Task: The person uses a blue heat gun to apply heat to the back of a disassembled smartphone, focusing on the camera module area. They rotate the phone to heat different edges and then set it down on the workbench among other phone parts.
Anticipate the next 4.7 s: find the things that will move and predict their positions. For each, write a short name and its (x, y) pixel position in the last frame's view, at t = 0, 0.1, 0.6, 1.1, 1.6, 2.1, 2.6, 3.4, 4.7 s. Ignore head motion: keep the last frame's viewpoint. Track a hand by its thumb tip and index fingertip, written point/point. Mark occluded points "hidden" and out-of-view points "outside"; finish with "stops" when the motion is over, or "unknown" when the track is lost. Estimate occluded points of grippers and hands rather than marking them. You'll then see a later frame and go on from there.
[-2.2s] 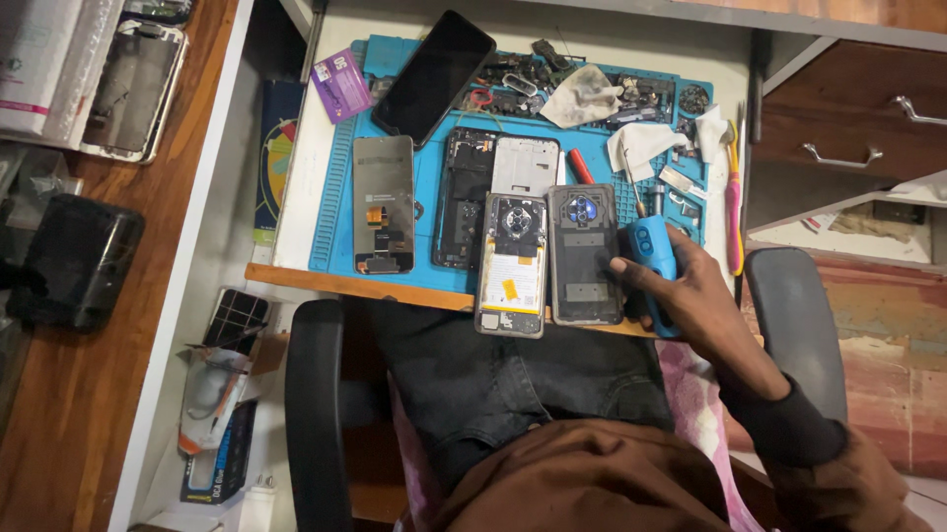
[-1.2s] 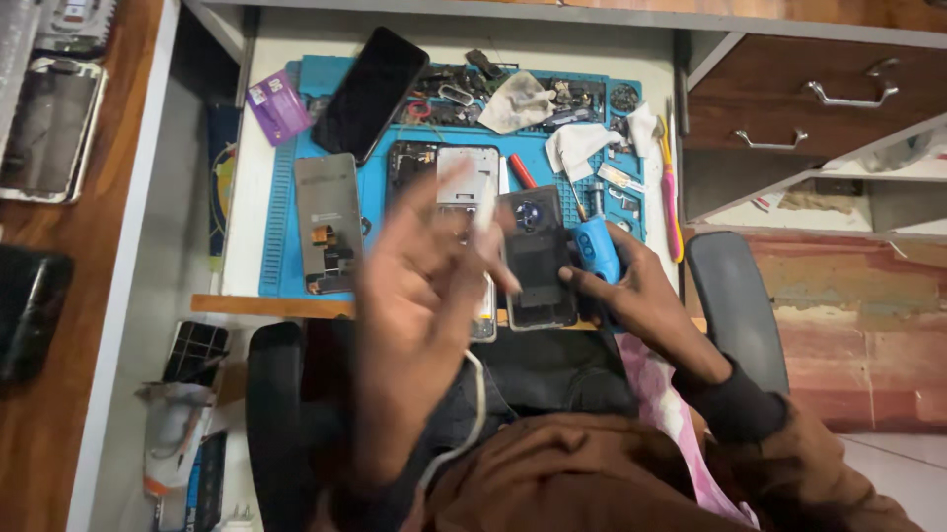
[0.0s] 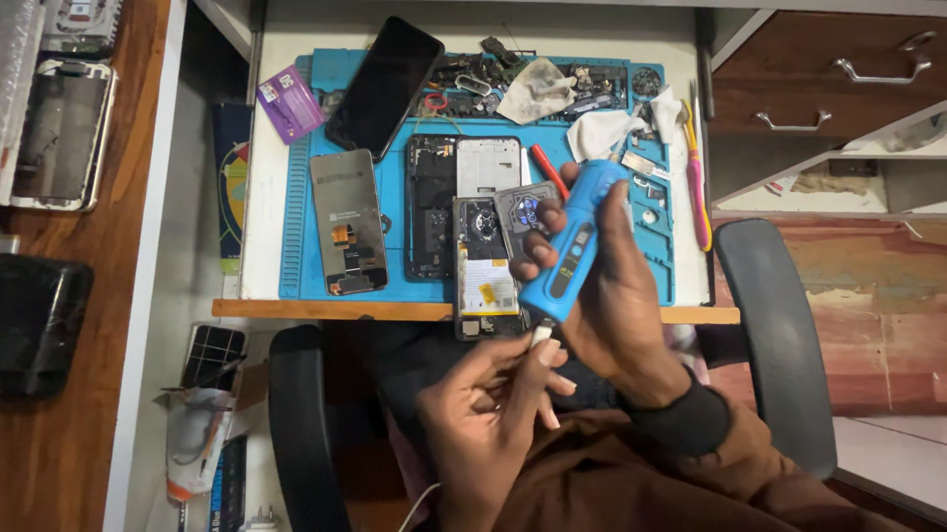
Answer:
blue handheld electric tool: (574, 241) (561, 242) (564, 242) (600, 261) (610, 255) (624, 252) (651, 262) (571, 343) (557, 360)
translucent gray phone back cover: (536, 244) (536, 244) (536, 244) (536, 244) (544, 251) (563, 235) (557, 238) (367, 235) (358, 272)
white power cable: (425, 497) (420, 502) (532, 333) (415, 507) (579, 415) (559, 414) (551, 419) (521, 448) (519, 446)
left hand: (547, 353)/(547, 339) (540, 355)/(538, 341) (533, 347)/(538, 342) (562, 353)/(565, 363) (554, 319)/(540, 302) (525, 310)/(519, 296) (510, 311)/(483, 266) (416, 237)/(426, 195) (339, 266)/(399, 237)
right hand: (631, 191)/(565, 171) (616, 187)/(544, 167) (614, 191)/(547, 170) (646, 229)/(593, 200) (568, 266)/(609, 231) (589, 267)/(629, 223) (593, 272)/(619, 228) (552, 329)/(504, 303) (539, 361)/(504, 320)

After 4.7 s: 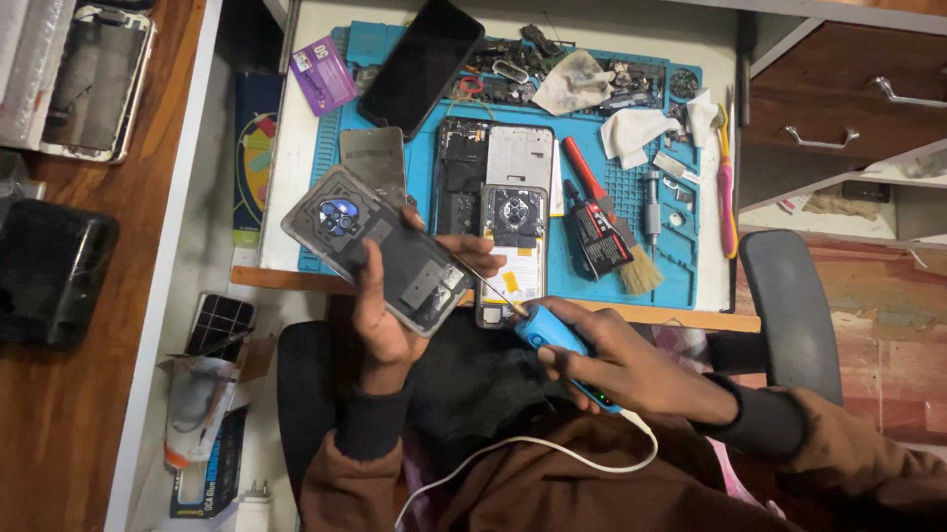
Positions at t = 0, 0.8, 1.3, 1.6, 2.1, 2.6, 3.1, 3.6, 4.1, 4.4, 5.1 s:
blue handheld electric tool: (570, 356) (585, 290) (567, 308) (563, 326) (556, 323) (561, 321) (563, 316) stops
translucent gray phone back cover: (379, 251) (400, 220) (410, 184) (409, 192) (397, 199) (398, 198) (395, 200) (396, 197) (402, 197) (398, 199) (391, 200)
left hand: (360, 243)/(422, 219) (421, 214)/(451, 192) (408, 173)/(462, 145) (404, 185)/(459, 157) (389, 185)/(440, 170) (384, 185)/(438, 168) (390, 189)/(441, 172) (389, 185)/(440, 166) (396, 188)/(445, 170) (395, 188)/(441, 170) (395, 192)/(430, 165)
right hand: (551, 355)/(518, 312) (583, 258)/(526, 242) (550, 285)/(502, 265) (538, 307)/(508, 287) (534, 305)/(511, 286) (537, 304)/(514, 282) (537, 308)/(511, 284) (536, 305)/(516, 289) (535, 305)/(516, 284) (535, 305)/(517, 289) (537, 302)/(516, 274)

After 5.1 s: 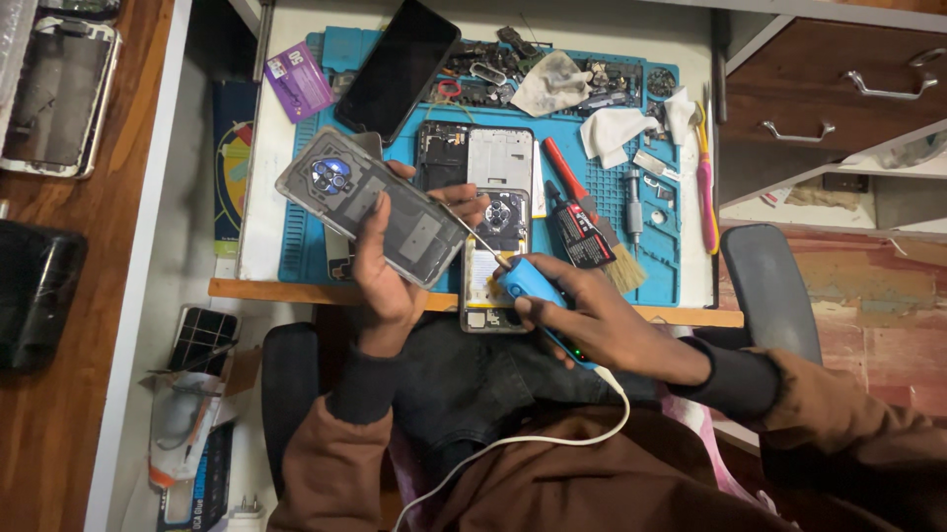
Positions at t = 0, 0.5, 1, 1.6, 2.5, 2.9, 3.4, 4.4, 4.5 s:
blue handheld electric tool: (547, 312) (548, 304) (549, 295) (556, 290) (570, 280) (547, 309) stops
translucent gray phone back cover: (373, 207) (380, 207) (386, 204) (402, 206) (396, 217) (385, 218) (383, 221) (394, 224) (394, 224)
left hand: (376, 199)/(411, 170) (378, 198)/(431, 174) (398, 202)/(459, 198) (423, 217)/(475, 189) (420, 226)/(447, 166) (404, 218)/(434, 165) (404, 219)/(433, 175) (414, 228)/(447, 181) (415, 228)/(445, 180)
right hand: (523, 304)/(502, 277) (529, 304)/(504, 274) (526, 301)/(507, 265) (532, 289)/(506, 257) (544, 276)/(522, 249) (523, 312)/(499, 278) (521, 311)/(498, 276) (525, 309)/(502, 266) (524, 309)/(502, 267)

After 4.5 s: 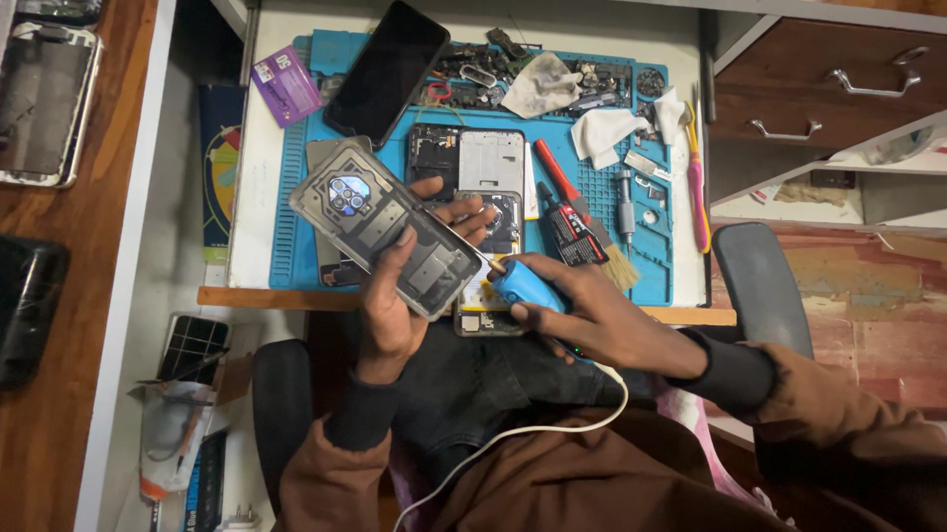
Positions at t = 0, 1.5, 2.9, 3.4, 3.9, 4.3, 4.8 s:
translucent gray phone back cover: (386, 228) (376, 241) (402, 242) stops
left hand: (407, 232)/(437, 183) (410, 246)/(418, 182) (438, 262)/(442, 176) stops
right hand: (518, 311)/(496, 270) (517, 324)/(492, 292) (519, 316)/(498, 261) (527, 306)/(505, 258) (521, 313)/(499, 261) stops

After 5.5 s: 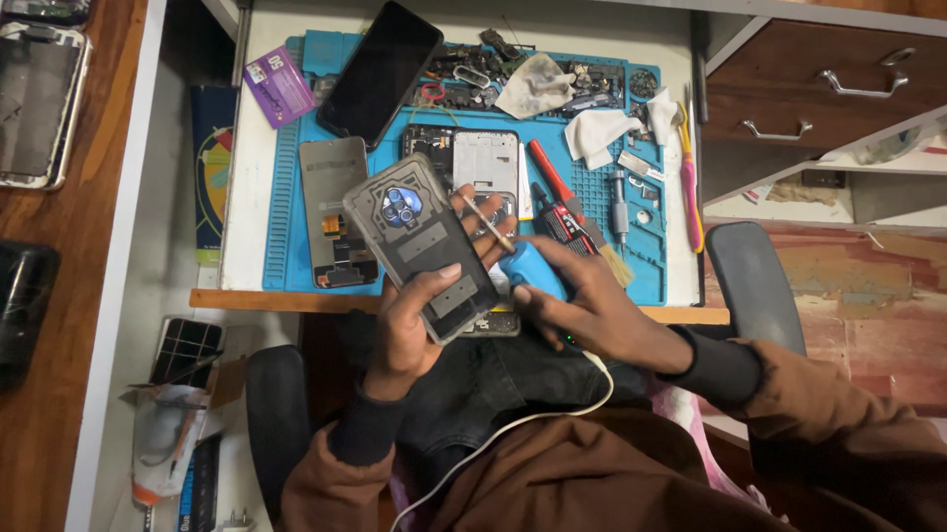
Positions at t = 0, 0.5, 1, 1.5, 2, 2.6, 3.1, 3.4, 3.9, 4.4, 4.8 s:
blue handheld electric tool: (543, 290) (550, 322) (551, 340) (548, 339) (548, 356) (578, 365) (584, 370) (574, 379) (569, 360) (569, 352) (567, 350)
translucent gray phone back cover: (420, 248) (410, 239) (458, 265) (452, 289) (427, 320) (455, 293) (460, 320) (452, 352) (444, 333) (451, 300) (445, 310)
white power cable: (511, 424) (513, 423) (527, 419) (531, 418) (542, 413) (540, 425) (548, 420) (440, 485) (568, 409) (555, 416) (561, 412)
left hand: (452, 275)/(464, 191) (446, 254)/(450, 207) (483, 285)/(513, 262) (489, 304)/(508, 285) (471, 311)/(475, 288) (496, 312)/(516, 294) (508, 335)/(521, 322) (507, 344)/(518, 325) (502, 317)/(519, 289) (507, 307)/(522, 275) (511, 306)/(526, 279)
right hand: (522, 294)/(502, 251) (539, 306)/(495, 268) (537, 325)/(495, 290) (528, 337)/(489, 283) (528, 365)/(497, 303) (561, 315)/(495, 318) (575, 324)/(522, 346) (576, 370)/(510, 340) (565, 363)/(516, 305) (563, 336)/(512, 298) (555, 349)/(523, 300)

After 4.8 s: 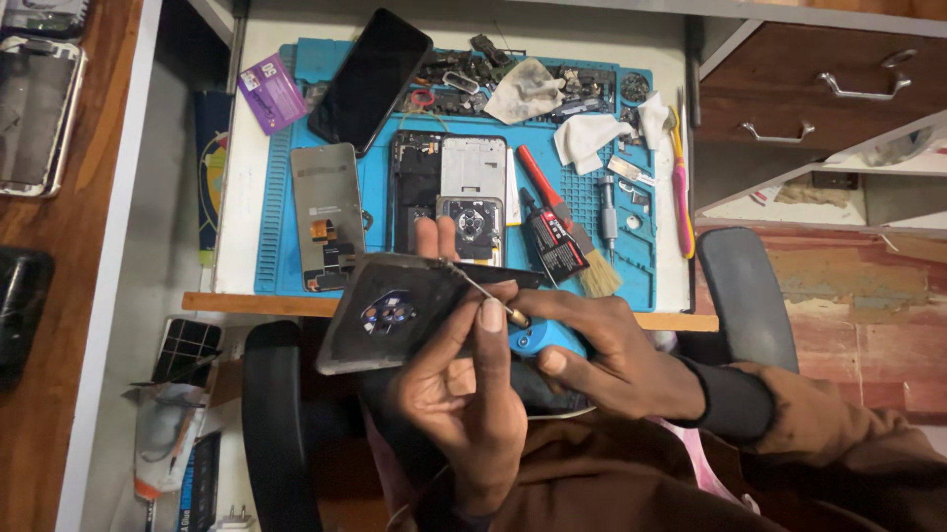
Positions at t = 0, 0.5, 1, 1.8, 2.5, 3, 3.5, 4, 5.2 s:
blue handheld electric tool: (552, 355) (550, 353) (549, 349) (637, 287) (745, 190) (544, 348) (538, 345) (544, 329) (546, 322)
translucent gray phone back cover: (426, 315) (402, 299) (334, 290) (518, 273) (392, 282) (361, 216) (403, 267) (420, 281) (434, 285)
white power cable: (545, 417) (536, 419) (533, 418) (581, 371) (551, 357) (485, 443) (495, 442) stops
left hand: (492, 312)/(507, 285) (469, 294)/(482, 265) (386, 262)/(386, 234) (551, 286)/(547, 263) (419, 279)/(335, 215) (340, 202)/(357, 137) (363, 258)/(443, 198) (434, 296)/(466, 230) (453, 304)/(471, 226)
right hand: (540, 354)/(510, 305) (544, 354)/(517, 306) (539, 351)/(513, 307) (572, 285)/(623, 245) (777, 115)/(783, 132) (517, 335)/(483, 284) (515, 353)/(494, 301) (524, 344)/(510, 293) (527, 340)/(509, 290)

